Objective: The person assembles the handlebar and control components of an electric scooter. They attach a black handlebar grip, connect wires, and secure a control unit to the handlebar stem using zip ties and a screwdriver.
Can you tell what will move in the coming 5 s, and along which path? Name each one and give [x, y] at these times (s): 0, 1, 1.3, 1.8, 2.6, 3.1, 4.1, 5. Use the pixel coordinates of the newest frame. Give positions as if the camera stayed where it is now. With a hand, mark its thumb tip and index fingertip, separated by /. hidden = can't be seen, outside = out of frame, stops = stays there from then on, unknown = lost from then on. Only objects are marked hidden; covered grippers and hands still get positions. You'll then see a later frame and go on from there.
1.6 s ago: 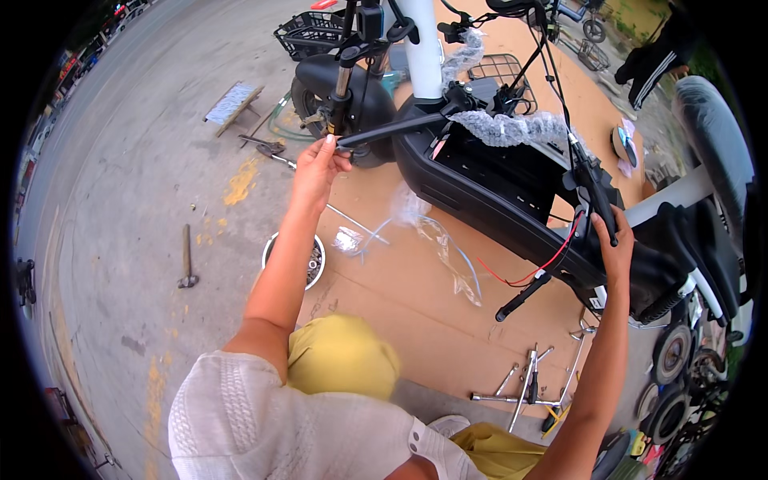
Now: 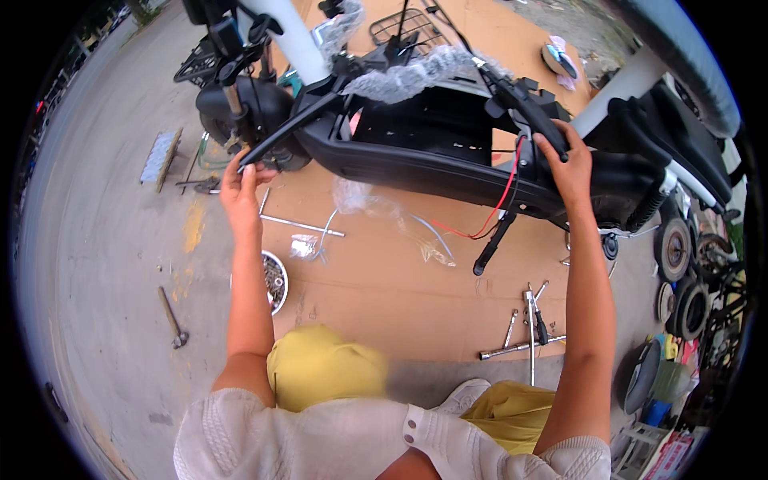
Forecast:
left hand: [252, 167]/[248, 151] [427, 391]/[462, 362] [441, 373]/[456, 355] [428, 318]/[434, 300] [432, 315]/[439, 300] [439, 321]/[451, 302] [441, 357]/[454, 339] [497, 388]/[508, 370]
right hand: [539, 139]/[552, 124] [557, 150]/[566, 153] [546, 133]/[558, 138] [556, 139]/[557, 138] [557, 139]/[557, 137] [567, 146]/[567, 139] [571, 148]/[568, 143] [589, 143]/[583, 139]

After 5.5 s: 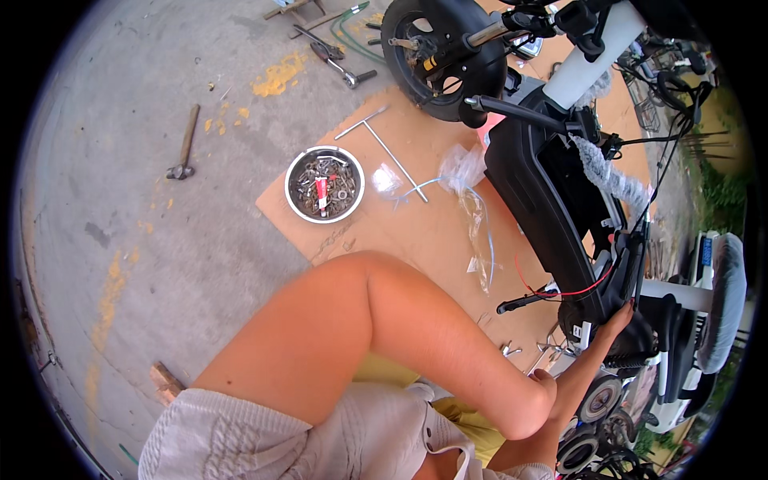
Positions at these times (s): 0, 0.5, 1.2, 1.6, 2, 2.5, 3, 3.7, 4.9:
round black rubber cable grommet: hidden hidden [594, 50] [594, 50] [594, 50] [594, 50] [580, 39] [569, 37] [591, 60]
left hand: [498, 423]/[508, 409] [504, 423]/[516, 412] [477, 396]/[485, 391] [467, 384]/[470, 380] [470, 387]/[473, 383] [562, 32]/[549, 53] [562, 23]/[562, 28] [553, 25]/[544, 32] [576, 60]/[576, 63]
right hand: [630, 299]/[628, 292] [630, 300]/[627, 294] [620, 300]/[621, 296] [621, 298]/[620, 294] [621, 295]/[620, 291] [620, 296]/[619, 292] [621, 293]/[620, 290] [621, 290]/[621, 285] [599, 65]/[608, 65]

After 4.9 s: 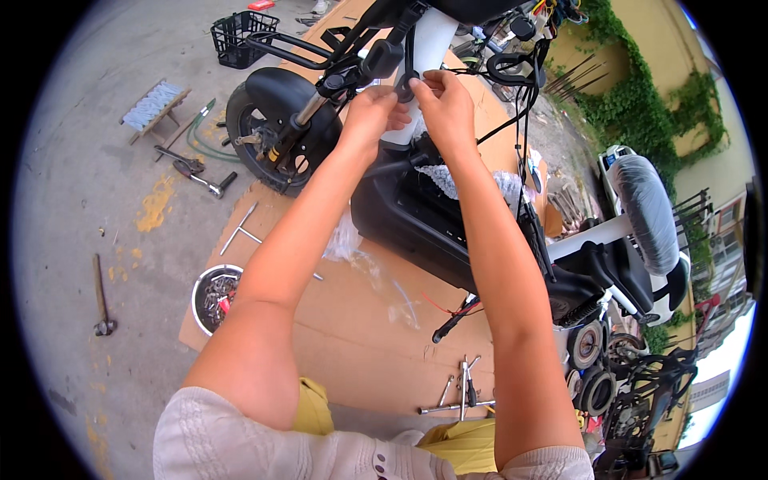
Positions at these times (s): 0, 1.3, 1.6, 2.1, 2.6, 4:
black handlebar with bubble wrap: [498, 186] [498, 186] [480, 182] [481, 199] [478, 218] [494, 227]
cable bundle with white connectors: [554, 17] [543, 25] [554, 15] [560, 21] [562, 32] [543, 72]
left hand: [395, 91]/[398, 93] [400, 93]/[395, 85] [401, 88]/[398, 81] [407, 85]/[401, 80] [401, 80]/[397, 74] [400, 84]/[399, 74]
right hand: [417, 86]/[427, 81] [533, 41]/[529, 49] [552, 32]/[543, 38] [558, 24]/[553, 29] [553, 37]/[550, 47] [422, 85]/[432, 78]

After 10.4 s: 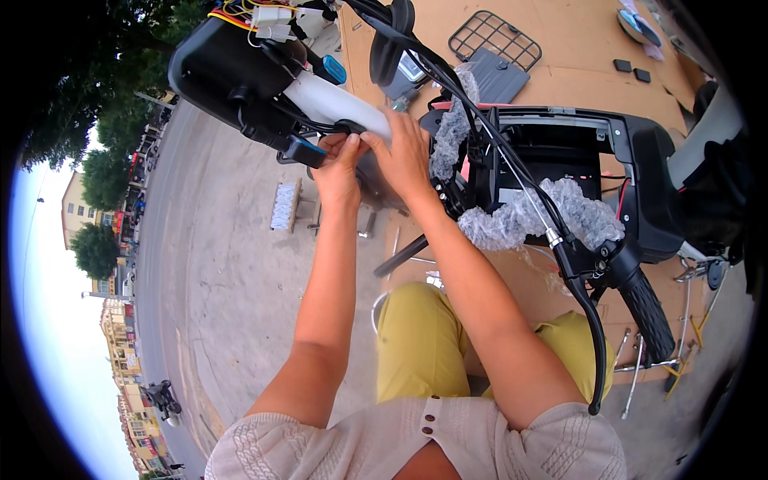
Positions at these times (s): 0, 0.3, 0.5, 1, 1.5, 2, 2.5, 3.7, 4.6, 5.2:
round black rubber cable grommet: [349, 128] [348, 130] [348, 131] [348, 129] [384, 108] [382, 104] [398, 95] [368, 119] [363, 122] [358, 124]
left hand: [354, 137]/[345, 136] [347, 138]/[343, 137] [349, 137]/[349, 137] [352, 134]/[356, 136] [340, 387]/[332, 333] [252, 421]/[254, 399] [270, 350]/[331, 328] [367, 115]/[355, 121] [358, 117]/[353, 124] [363, 136]/[365, 127]
right hand: [365, 136]/[384, 109] [365, 134]/[383, 110] [365, 134]/[382, 111] [358, 138]/[381, 110] [382, 123]/[403, 101] [382, 119]/[399, 100] [391, 113]/[404, 102] [377, 128]/[388, 104] [366, 128]/[382, 101] [359, 128]/[380, 103]

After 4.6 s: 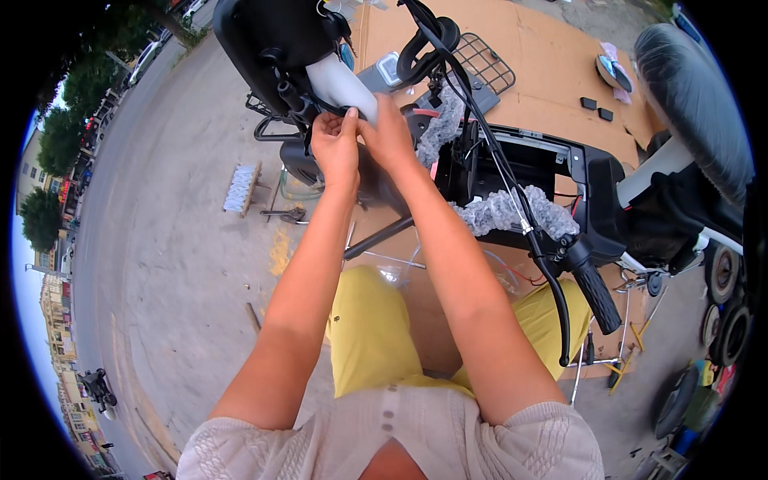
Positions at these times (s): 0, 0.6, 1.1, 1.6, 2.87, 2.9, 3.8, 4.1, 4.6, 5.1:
round black rubber cable grommet: [354, 114] [348, 115] [360, 114] [379, 103] [364, 114] [364, 114] [353, 117] stops
left hand: [352, 109]/[344, 114] [350, 127]/[353, 120] [360, 121]/[357, 116] [381, 142]/[377, 118] [377, 138]/[361, 117] [376, 138]/[360, 117] [339, 107]/[337, 107] [338, 111]/[336, 110] [341, 114]/[339, 113] [342, 115]/[341, 115]
right hand: [355, 120]/[375, 98] [349, 119]/[372, 100] [364, 122]/[378, 91] [373, 117]/[393, 94] [364, 121]/[377, 99] [363, 123]/[377, 99] [352, 126]/[375, 104] stops

